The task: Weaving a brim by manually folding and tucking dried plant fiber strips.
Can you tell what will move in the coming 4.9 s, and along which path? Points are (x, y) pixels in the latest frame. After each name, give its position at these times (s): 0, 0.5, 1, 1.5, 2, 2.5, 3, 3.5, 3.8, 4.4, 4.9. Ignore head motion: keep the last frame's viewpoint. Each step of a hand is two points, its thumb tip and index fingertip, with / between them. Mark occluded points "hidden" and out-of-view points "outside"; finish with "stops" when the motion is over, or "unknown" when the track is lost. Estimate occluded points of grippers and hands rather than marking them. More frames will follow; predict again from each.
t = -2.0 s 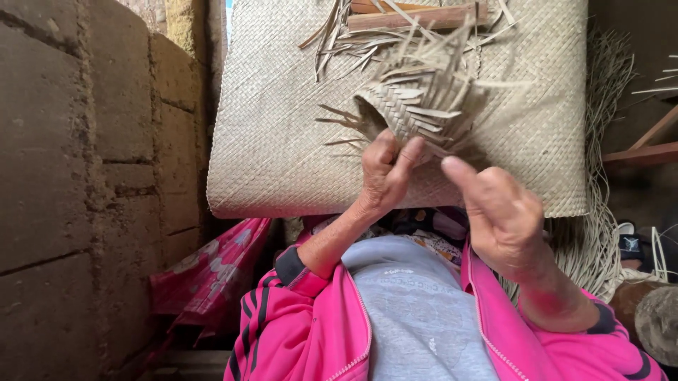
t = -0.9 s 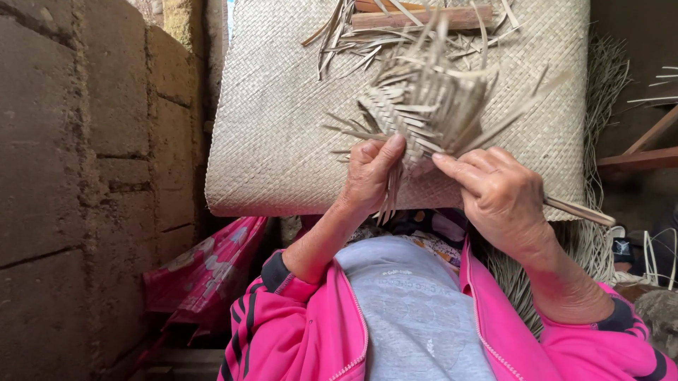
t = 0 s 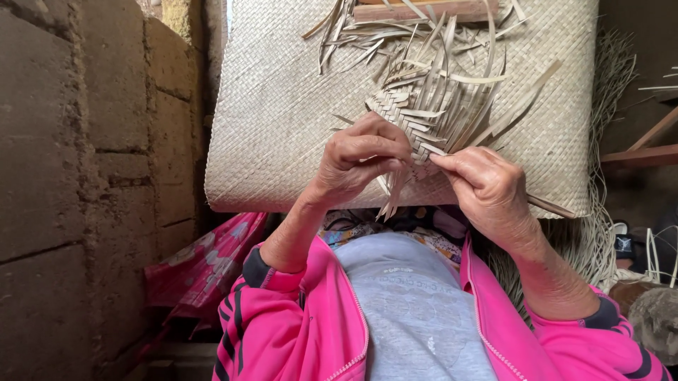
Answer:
partly woven plant fiber piece with loose strips: (426, 116) (429, 117) (431, 116) (433, 115) (430, 110) (434, 108) (431, 109) (438, 116) (435, 118) (441, 120) (443, 122)
slender metal weaving tool: (534, 201) (533, 203) (533, 198) (534, 195) (532, 196) (530, 220) (558, 247) (563, 220) (558, 212) (566, 220) (549, 208)
left hand: (407, 166)/(411, 160) (413, 153)/(404, 148) (412, 158)/(407, 150) (414, 155)/(411, 147) (416, 147)/(413, 134) (425, 156)/(413, 141) (421, 145)/(420, 137) (431, 154)/(420, 140) (416, 134)/(420, 142) (425, 141)/(429, 150) (424, 134)/(426, 151)
right hand: (446, 165)/(433, 161) (444, 163)/(435, 158) (441, 167)/(434, 161) (442, 165)/(434, 160) (444, 160)/(427, 153) (448, 166)/(425, 147) (487, 192)/(462, 166) (469, 171)/(454, 155) (468, 171)/(441, 153) (481, 176)/(442, 155) (458, 168)/(444, 160)

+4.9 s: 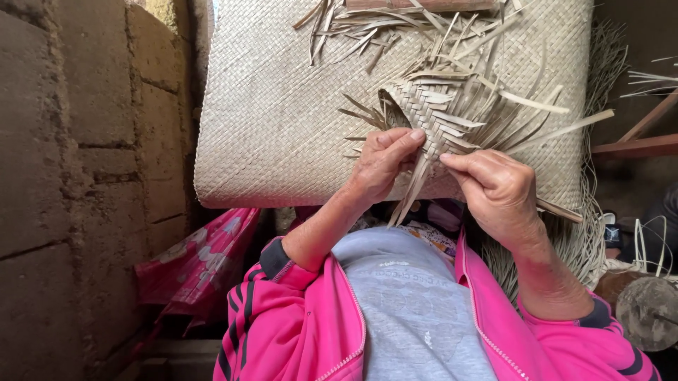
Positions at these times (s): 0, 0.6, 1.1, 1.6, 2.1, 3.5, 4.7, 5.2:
partly woven plant fiber piece with loose strips: (438, 119) (440, 115) (442, 115) (436, 112) (435, 113) (433, 119) (419, 106) (424, 101)
slender metal weaving tool: (543, 204) (545, 200) (543, 197) (537, 197) (534, 199) (536, 195) (519, 220) (544, 243)
left hand: (419, 131)/(421, 148) (416, 156)/(432, 142) (420, 184)/(426, 179) (408, 149)/(417, 131) (414, 162)/(410, 161) (417, 156)/(409, 148) (412, 145)/(407, 153) (408, 133)/(406, 139)
right hand: (452, 165)/(439, 157) (451, 162)/(445, 155) (449, 158)/(443, 156) (445, 156)/(438, 152) (444, 158)/(437, 153) (439, 166)/(434, 161) (442, 167)/(417, 142) (470, 191)/(441, 165)

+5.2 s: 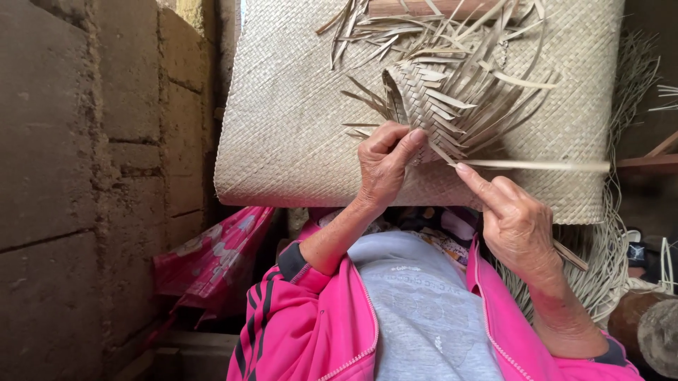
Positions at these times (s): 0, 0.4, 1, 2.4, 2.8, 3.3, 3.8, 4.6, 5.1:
slender metal weaving tool: (559, 250) (564, 238) (557, 216) (543, 202) (541, 200) (542, 201) (542, 194) (539, 214) (555, 227)
left hand: (423, 135)/(421, 141) (441, 146)/(425, 132) (406, 128)/(409, 146) (420, 153)/(426, 147) (426, 155)/(422, 147) (423, 152)/(416, 146) (426, 151)/(419, 144) (436, 152)/(421, 150) (433, 129)/(422, 134)
right hand: (485, 195)/(456, 168) (476, 187)/(454, 159) (474, 168)/(449, 152) (453, 159)/(441, 155) (452, 162)/(441, 158) (448, 165)/(442, 160) (448, 162)/(441, 158) (454, 160)/(432, 142) (482, 173)/(452, 150)

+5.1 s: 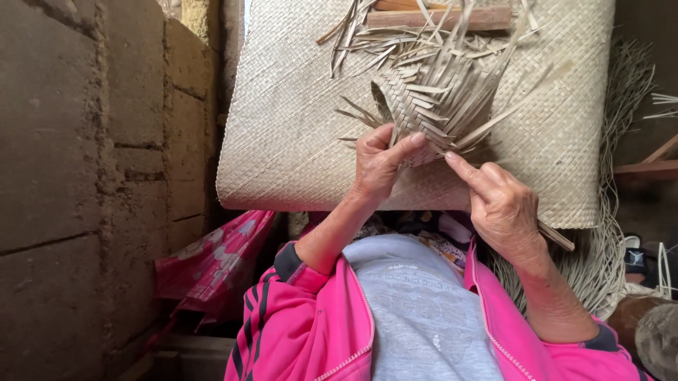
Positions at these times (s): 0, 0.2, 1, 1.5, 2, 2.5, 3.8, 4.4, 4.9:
partly woven plant fiber piece with loose strips: (431, 106) (439, 99) (419, 74) (437, 81) (485, 86) (481, 105) (477, 90) (468, 92) (459, 107)
slender metal weaving tool: (546, 231) (549, 227) (508, 156) (485, 116) (547, 96) (528, 113) (533, 91) (523, 91) (493, 101)
left hand: (427, 135)/(416, 140) (435, 125)/(422, 127) (404, 115)/(397, 115) (411, 112)/(408, 113) (379, 116)/(378, 120) (457, 129)/(459, 125) (436, 133)/(425, 99) (402, 122)/(403, 117) (421, 149)/(410, 108)
right hand: (475, 178)/(445, 156) (475, 171)/(447, 153) (464, 131)/(459, 117) (425, 119)/(422, 104) (466, 107)/(468, 96) (469, 131)/(479, 121) (462, 102)/(462, 94) (450, 116)/(461, 102) (448, 131)/(442, 118)

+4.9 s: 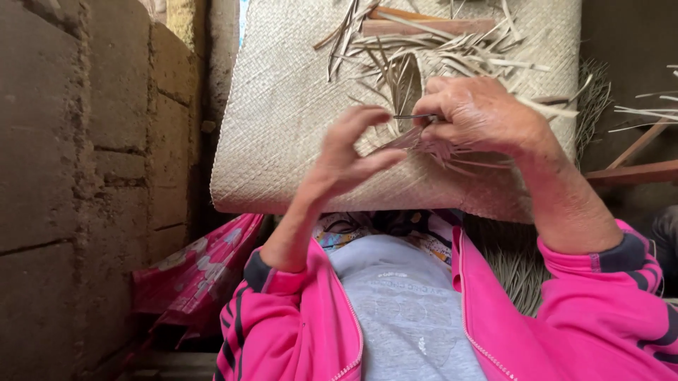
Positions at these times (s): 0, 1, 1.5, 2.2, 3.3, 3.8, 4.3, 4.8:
partly woven plant fiber piece with loose strips: (440, 114) (454, 121) (443, 122) (449, 118) (445, 114) stops
slender metal weaving tool: (471, 109) hidden hidden (565, 218) (552, 200) (552, 200) (547, 200) (545, 194)
left hand: (402, 157)/(391, 116) (437, 139)/(425, 147) (428, 131)/(420, 149) (422, 127)/(429, 131) (433, 134)/(423, 149) (423, 151)/(434, 140) (422, 169)/(425, 162) (437, 156)/(428, 153)
right hand: (429, 138)/(424, 125) (498, 164)/(507, 180) (540, 264)/(599, 246) (480, 170)/(458, 158) (471, 167)/(447, 152) (465, 162)/(450, 149) (458, 164)/(445, 152) (459, 160)/(445, 152)

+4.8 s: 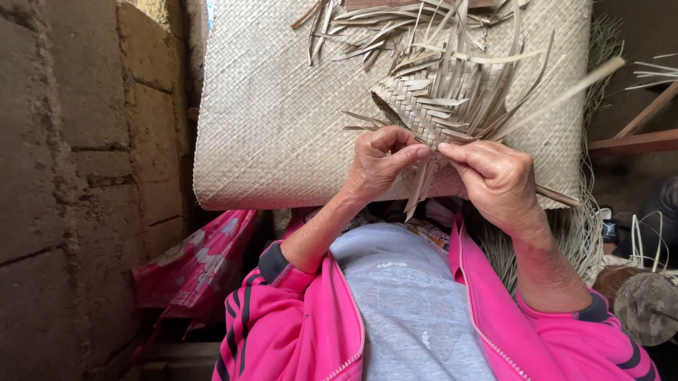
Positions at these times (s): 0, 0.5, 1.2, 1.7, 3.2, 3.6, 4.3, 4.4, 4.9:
partly woven plant fiber piece with loose strips: (433, 112) (431, 113) (429, 113) (427, 105) (381, 82) (424, 111) (415, 114) stops
slender metal weaving tool: (542, 190) (548, 190) (545, 186) (548, 206) hidden hidden (549, 205) (547, 202) (542, 201)
left hand: (429, 153)/(420, 150) (416, 156)/(411, 148) (419, 146)/(409, 136) (398, 134)/(380, 111) (375, 111)/(376, 128) (412, 146)/(411, 143) (385, 125)/(393, 138) (384, 126)/(392, 139) (398, 126)/(390, 113)
right hand: (451, 157)/(437, 149) (450, 160)/(441, 152) (442, 161)/(435, 153) (453, 154)/(427, 134) (485, 187)/(474, 156) (431, 158)/(441, 162) (455, 153)/(440, 137) (455, 160)/(434, 148) (451, 159)/(427, 150)

